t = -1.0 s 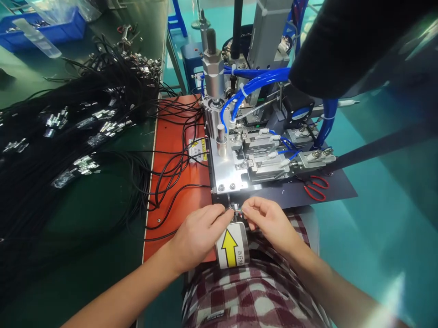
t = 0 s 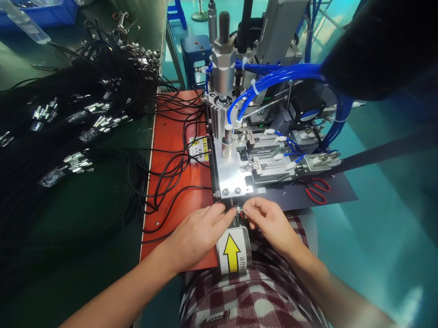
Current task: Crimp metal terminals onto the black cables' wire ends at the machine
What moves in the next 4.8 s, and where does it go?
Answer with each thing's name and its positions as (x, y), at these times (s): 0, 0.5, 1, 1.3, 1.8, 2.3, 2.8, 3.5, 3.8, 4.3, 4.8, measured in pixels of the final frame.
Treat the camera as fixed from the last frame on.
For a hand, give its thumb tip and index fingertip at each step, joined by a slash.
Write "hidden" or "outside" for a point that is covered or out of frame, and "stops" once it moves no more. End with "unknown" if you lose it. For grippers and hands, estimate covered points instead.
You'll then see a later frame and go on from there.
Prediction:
right hand: (241, 204)/(247, 215) (242, 205)/(246, 214) (243, 207)/(246, 214) (244, 207)/(246, 214) (243, 208)/(246, 218) (242, 206)/(244, 213) (244, 207)/(244, 213) (244, 207)/(242, 213) (241, 204)/(244, 213) (244, 215)/(243, 221) (245, 205)/(246, 214)

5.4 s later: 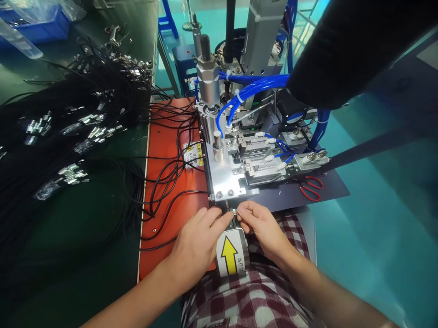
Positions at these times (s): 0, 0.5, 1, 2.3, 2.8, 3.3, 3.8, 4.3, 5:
black cable with stripped wire ends: (153, 248) (154, 251) (150, 255) (172, 204) stops
black cable with stripped wire ends: hidden hidden hidden outside outside (163, 266) (135, 308) (145, 296) (148, 284)
left hand: (219, 228)/(232, 215) (222, 226)/(232, 214) (204, 249)/(202, 221) (104, 271)/(125, 252) (86, 271)/(116, 242) (127, 274)/(143, 267) (222, 273)/(229, 233) (246, 245)/(246, 237) (247, 240)/(242, 242)

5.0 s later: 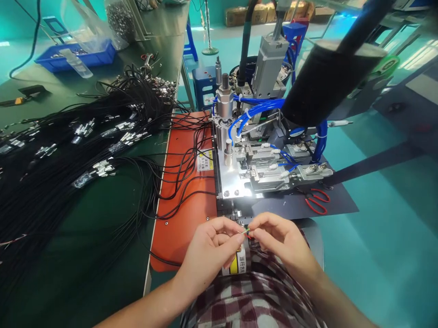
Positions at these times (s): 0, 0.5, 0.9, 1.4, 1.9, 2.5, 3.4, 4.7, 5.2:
black cable with stripped wire ends: (164, 261) (163, 258) (163, 261) (165, 258) (165, 257) (166, 257) (166, 260) (167, 258) (168, 252)
left hand: (249, 234)/(245, 238) (248, 235)/(245, 237) (249, 244)/(245, 247) (245, 232)/(239, 239) (242, 231)/(235, 239) (240, 229)/(236, 238) (246, 235)/(238, 241) (244, 235)/(239, 242) (239, 230)/(240, 237)
right hand: (250, 232)/(250, 235) (249, 229)/(250, 236) (246, 231)/(251, 241) (240, 234)/(244, 238) (240, 233)/(244, 240) (241, 230)/(244, 240) (245, 231)/(248, 239) (242, 234)/(246, 240) (242, 226)/(247, 237)

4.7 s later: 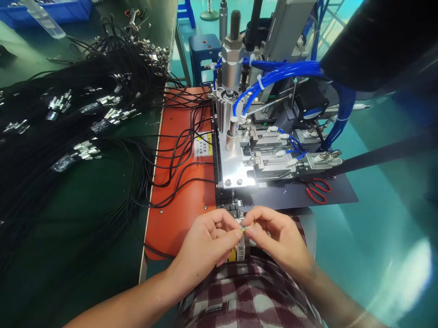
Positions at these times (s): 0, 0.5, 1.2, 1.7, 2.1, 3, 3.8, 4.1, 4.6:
black cable with stripped wire ends: (159, 252) (160, 246) (161, 230) stops
left hand: (245, 227)/(238, 234) (240, 222)/(240, 229) (225, 212)/(238, 206) (222, 210)/(236, 204) stops
right hand: (243, 226)/(246, 232) (243, 218)/(247, 229) (244, 199)/(250, 209) (243, 199)/(247, 208) (244, 199)/(247, 206) (244, 201)/(246, 209) (241, 199)/(242, 203) (241, 199)/(243, 205) (243, 198)/(245, 207)

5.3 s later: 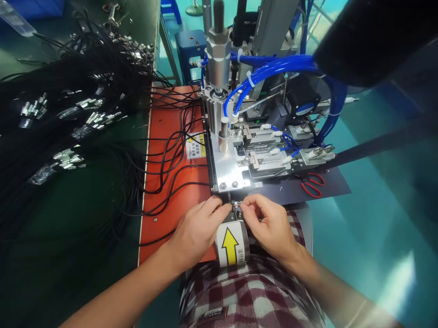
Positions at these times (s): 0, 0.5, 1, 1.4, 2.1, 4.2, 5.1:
black cable with stripped wire ends: (154, 241) (154, 242) (154, 243) (155, 243) (149, 249) (174, 194) (174, 194)
black cable with stripped wire ends: hidden hidden hidden hidden hidden outside (187, 268)
left hand: (218, 215)/(230, 209) (217, 215)/(229, 208) (215, 223)/(230, 207) (221, 221)/(233, 207) (204, 237)/(218, 213) (73, 276)/(97, 258) (181, 258)/(195, 239)

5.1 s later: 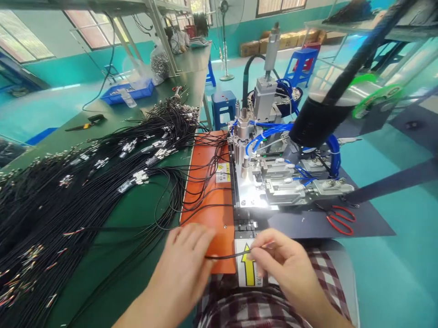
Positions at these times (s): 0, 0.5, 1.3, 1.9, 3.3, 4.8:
black cable with stripped wire ends: (218, 258) (189, 249) (196, 239) (195, 241) (196, 238) (198, 237)
left hand: (212, 252)/(222, 241) (254, 248)/(259, 242) (264, 241)/(260, 243) (262, 240)/(261, 241) (264, 246)/(259, 252) (256, 234)/(254, 241)
right hand: (249, 246)/(252, 252) (263, 241)/(260, 239) (263, 242)/(265, 252) (259, 237)/(265, 250) (261, 236)/(265, 246) (256, 233)/(260, 240)

